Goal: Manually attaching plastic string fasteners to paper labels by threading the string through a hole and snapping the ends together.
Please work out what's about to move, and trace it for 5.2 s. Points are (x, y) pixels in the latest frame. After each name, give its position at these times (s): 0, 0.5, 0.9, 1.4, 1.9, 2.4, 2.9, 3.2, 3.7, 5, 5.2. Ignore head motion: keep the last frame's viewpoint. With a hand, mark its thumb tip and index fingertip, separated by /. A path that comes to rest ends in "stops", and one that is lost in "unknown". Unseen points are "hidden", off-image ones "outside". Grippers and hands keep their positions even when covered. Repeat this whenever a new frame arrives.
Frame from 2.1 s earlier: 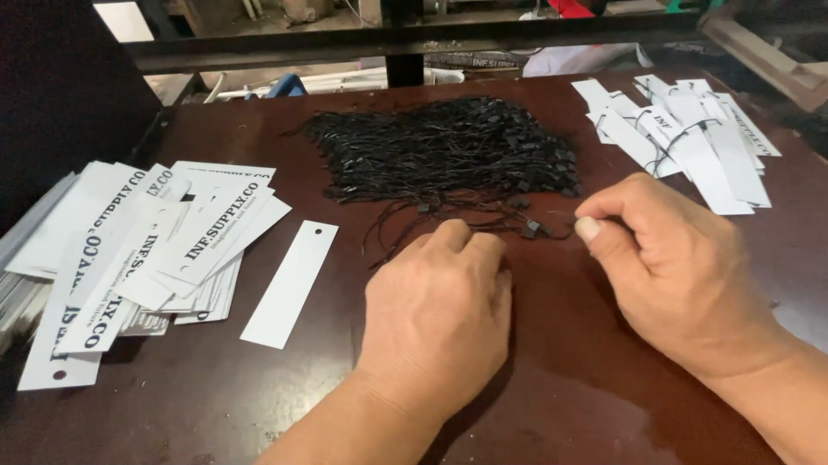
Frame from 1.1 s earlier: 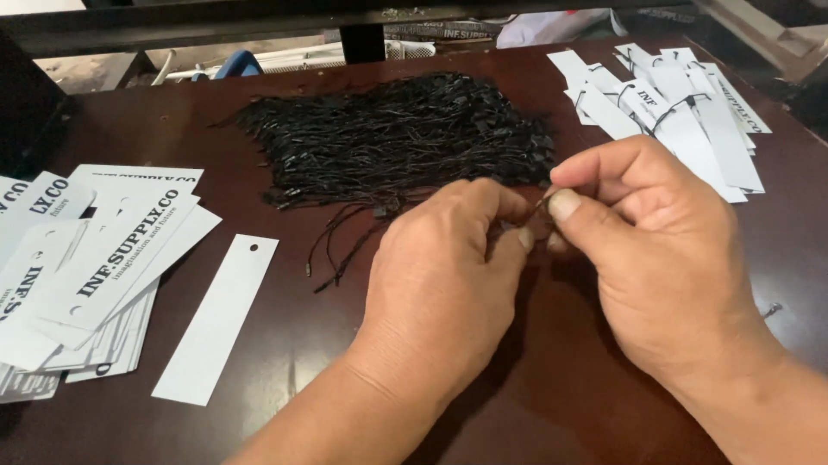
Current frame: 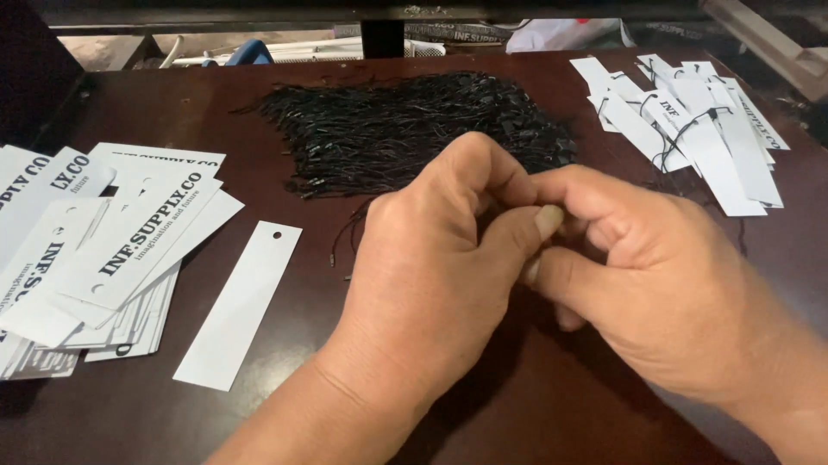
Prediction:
white paper label with punched hole: (239, 305) (239, 305) (239, 305) (239, 305) (229, 300) (244, 277) (230, 315) (224, 333) (249, 315) (244, 310) (251, 292)
black string fastener: (610, 211) (541, 235) (542, 245) (558, 377) (556, 378) stops
left hand: (546, 217)/(522, 224) (521, 238)/(537, 214) (535, 217)/(539, 168) (259, 255)/(219, 251) (385, 375)/(339, 347) (385, 379)/(330, 276) (282, 297)/(292, 259) (296, 287)/(297, 223) (270, 324)/(279, 223) (262, 353)/(278, 256) (249, 318)/(275, 239)
right hand: (527, 268)/(504, 218) (578, 239)/(556, 208) (533, 260)/(526, 241) (523, 272)/(514, 287) (520, 284)/(510, 296) (521, 287)/(514, 300) (518, 290)/(512, 304) (519, 294)/(513, 307) (514, 293)/(511, 305) stops

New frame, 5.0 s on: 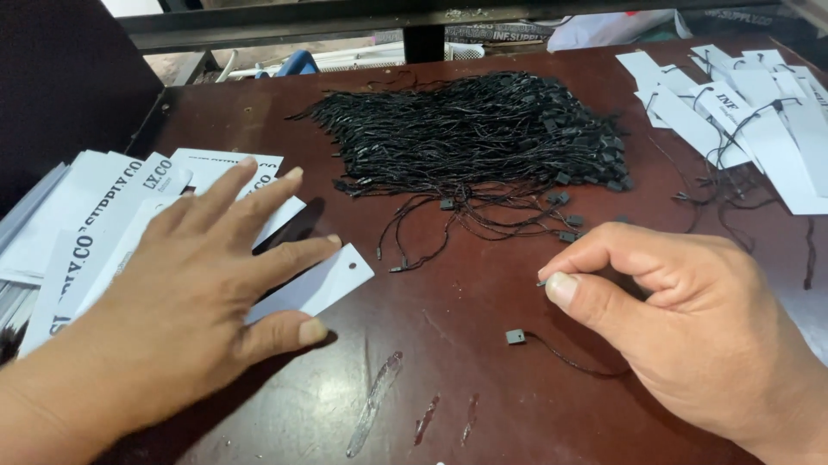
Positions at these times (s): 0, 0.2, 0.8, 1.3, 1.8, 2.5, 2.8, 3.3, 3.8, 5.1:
white paper label with punched hole: (308, 292) (315, 276) (271, 300) (283, 261) (277, 279) (279, 277) (293, 272) (295, 271) (329, 242) (461, 291)
left hand: (320, 334)/(334, 247) (309, 302)/(332, 231) (285, 315)/(320, 244) (326, 285)/(289, 223) (282, 334)/(304, 206) (290, 327)/(300, 241) (300, 294)/(279, 227) (264, 306)/(281, 283) (270, 268)/(288, 266) (457, 243)/(479, 205)
right hand: (560, 283)/(552, 298) (562, 280)/(552, 296) (560, 282)/(555, 300) (561, 284)/(555, 301) (562, 286)/(556, 297) (564, 285)/(557, 294) (563, 285)/(556, 295) (563, 284)/(556, 292) (567, 284)/(559, 297) (577, 243)/(562, 241)

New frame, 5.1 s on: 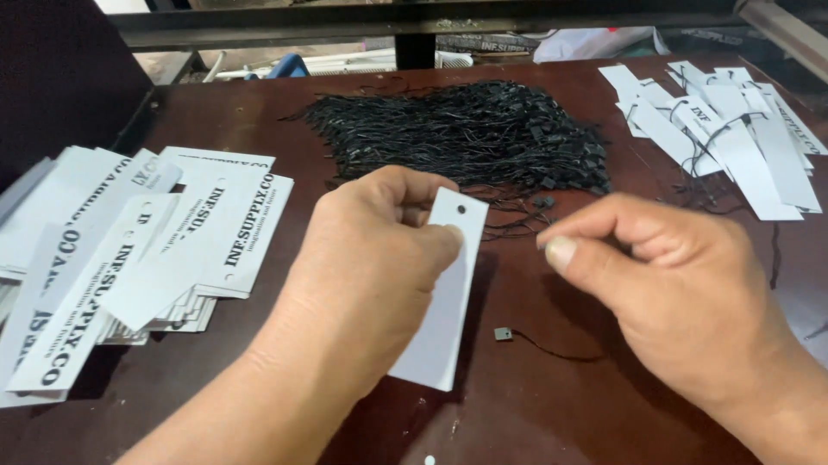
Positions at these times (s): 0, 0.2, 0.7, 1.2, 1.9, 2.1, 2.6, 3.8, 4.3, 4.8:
white paper label with punched hole: (446, 291) (507, 266) (538, 283) (536, 305) (534, 311) (531, 309) (531, 312) (539, 313) (541, 316) (590, 329)
left hand: (442, 243)/(464, 207) (506, 214)/(509, 211) (541, 232)/(556, 227) (545, 244)/(563, 237) (551, 242)/(563, 247) (540, 241)/(557, 239) (550, 244)/(561, 250) (555, 243)/(554, 251) (555, 249)/(553, 251) (531, 242)/(535, 255)
right hand: (557, 245)/(543, 244) (577, 198)/(567, 205) (578, 213)/(568, 222) (569, 216)/(560, 225) (562, 230)/(560, 232) (561, 232)/(560, 231) (562, 228)/(562, 227) (557, 243)/(552, 237) (552, 242)/(557, 238) (543, 236)/(540, 243)

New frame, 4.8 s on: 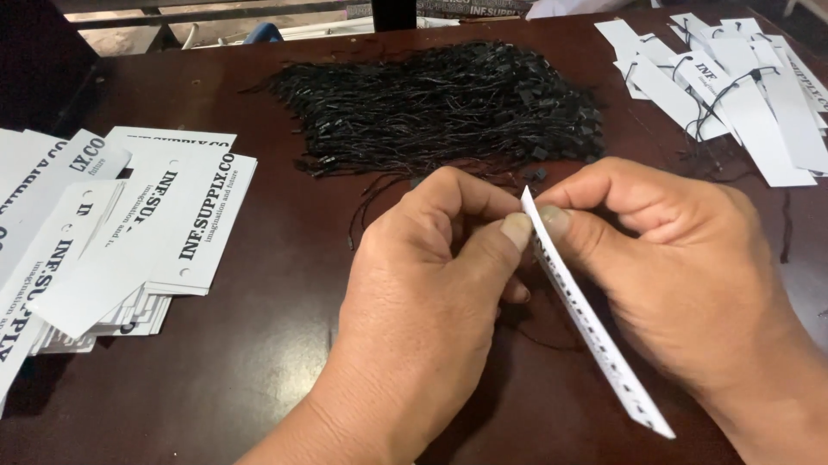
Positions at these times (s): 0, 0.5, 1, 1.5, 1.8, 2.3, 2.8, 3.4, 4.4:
white paper label with punched hole: (589, 316) (588, 300) (711, 141) (799, 138) outside (809, 163) (778, 130) (795, 137) (795, 137)
black string fastener: (559, 347) (543, 344) (692, 144) (780, 69) (822, 108) (814, 119) (776, 79) hidden hidden
left hand: (521, 221)/(526, 235) (511, 218)/(510, 248) (550, 269)/(534, 296) (567, 280)/(557, 295) (557, 286)/(544, 298) (542, 300)/(532, 312) (536, 317)/(528, 311) (569, 321)/(554, 305) (585, 338)/(570, 326)
right hand: (535, 214)/(532, 221) (557, 232)/(532, 222) (779, 101)/(785, 92) outside outside outside (820, 97)/outside outside outside

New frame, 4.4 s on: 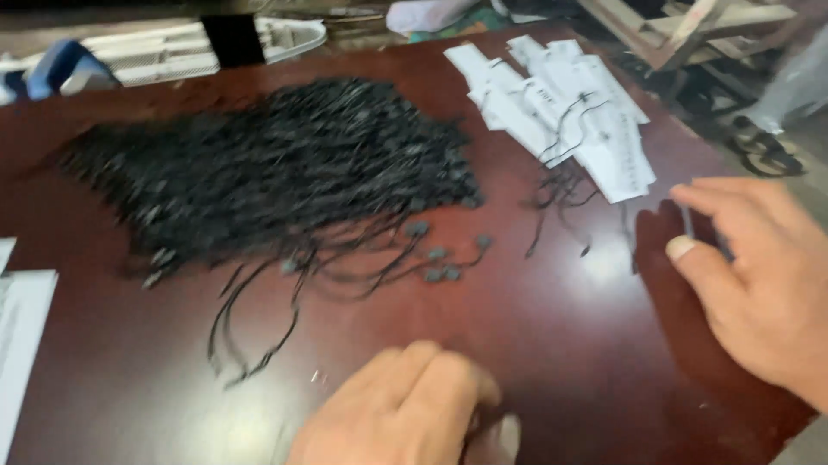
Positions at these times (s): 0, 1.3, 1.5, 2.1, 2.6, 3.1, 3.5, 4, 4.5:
black string fastener: hidden hidden hidden hidden hidden hidden (408, 242) (433, 246) (403, 293)
left hand: (493, 418)/(476, 415) (379, 389)/(361, 399) (357, 368)/(360, 376) (353, 368)/(353, 393) (339, 363)/(338, 386) (358, 383)/(357, 393) (363, 382)/(366, 386) (368, 378)/(366, 387) (369, 387)/(390, 243)
right hand: (686, 240)/(679, 191) (523, 285)/(504, 235) (517, 284)/(497, 236) (502, 291)/(475, 255) (458, 281)/(450, 267) (439, 271)/(433, 248) (427, 255)/(430, 237) (462, 229)/(479, 237) (421, 290)/(412, 290)

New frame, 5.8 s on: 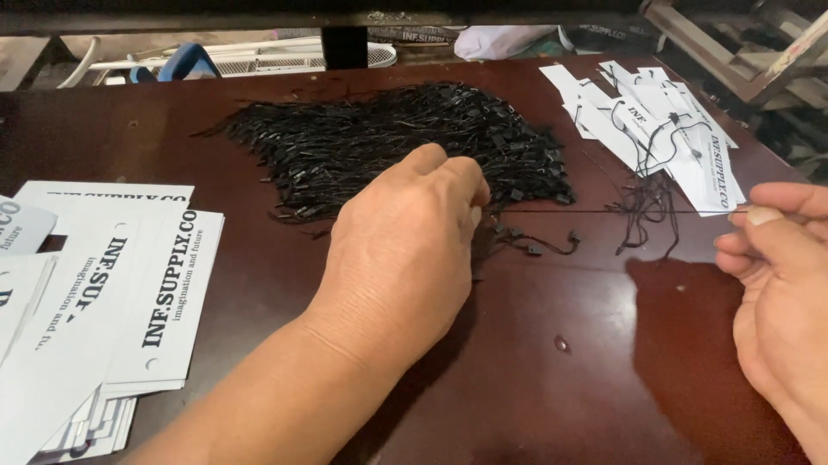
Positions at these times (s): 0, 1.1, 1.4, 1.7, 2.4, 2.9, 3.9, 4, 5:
black string fastener: (608, 211) (551, 255) (528, 255) (548, 247) (557, 247) (561, 245) stops
white label printed INF.SUPPLY.CO: (172, 293) (172, 293) (172, 293) (174, 292) (177, 291) (194, 275) (142, 236) (128, 234) (87, 213)
left hand: (451, 206)/(469, 217) (536, 233)/(549, 191) (490, 232)/(500, 201) (260, 191)/(236, 181) (131, 246)/(52, 250) (146, 245)/(80, 281) (140, 253)/(94, 249) (126, 238)/(82, 262) (78, 231)/(52, 227)
right hand: (760, 215)/(760, 194) (539, 269)/(536, 253) (543, 272)/(542, 280) (561, 261)/(556, 269) (566, 259)/(560, 269) (567, 256)/(561, 269) (565, 251)/(565, 265) stops

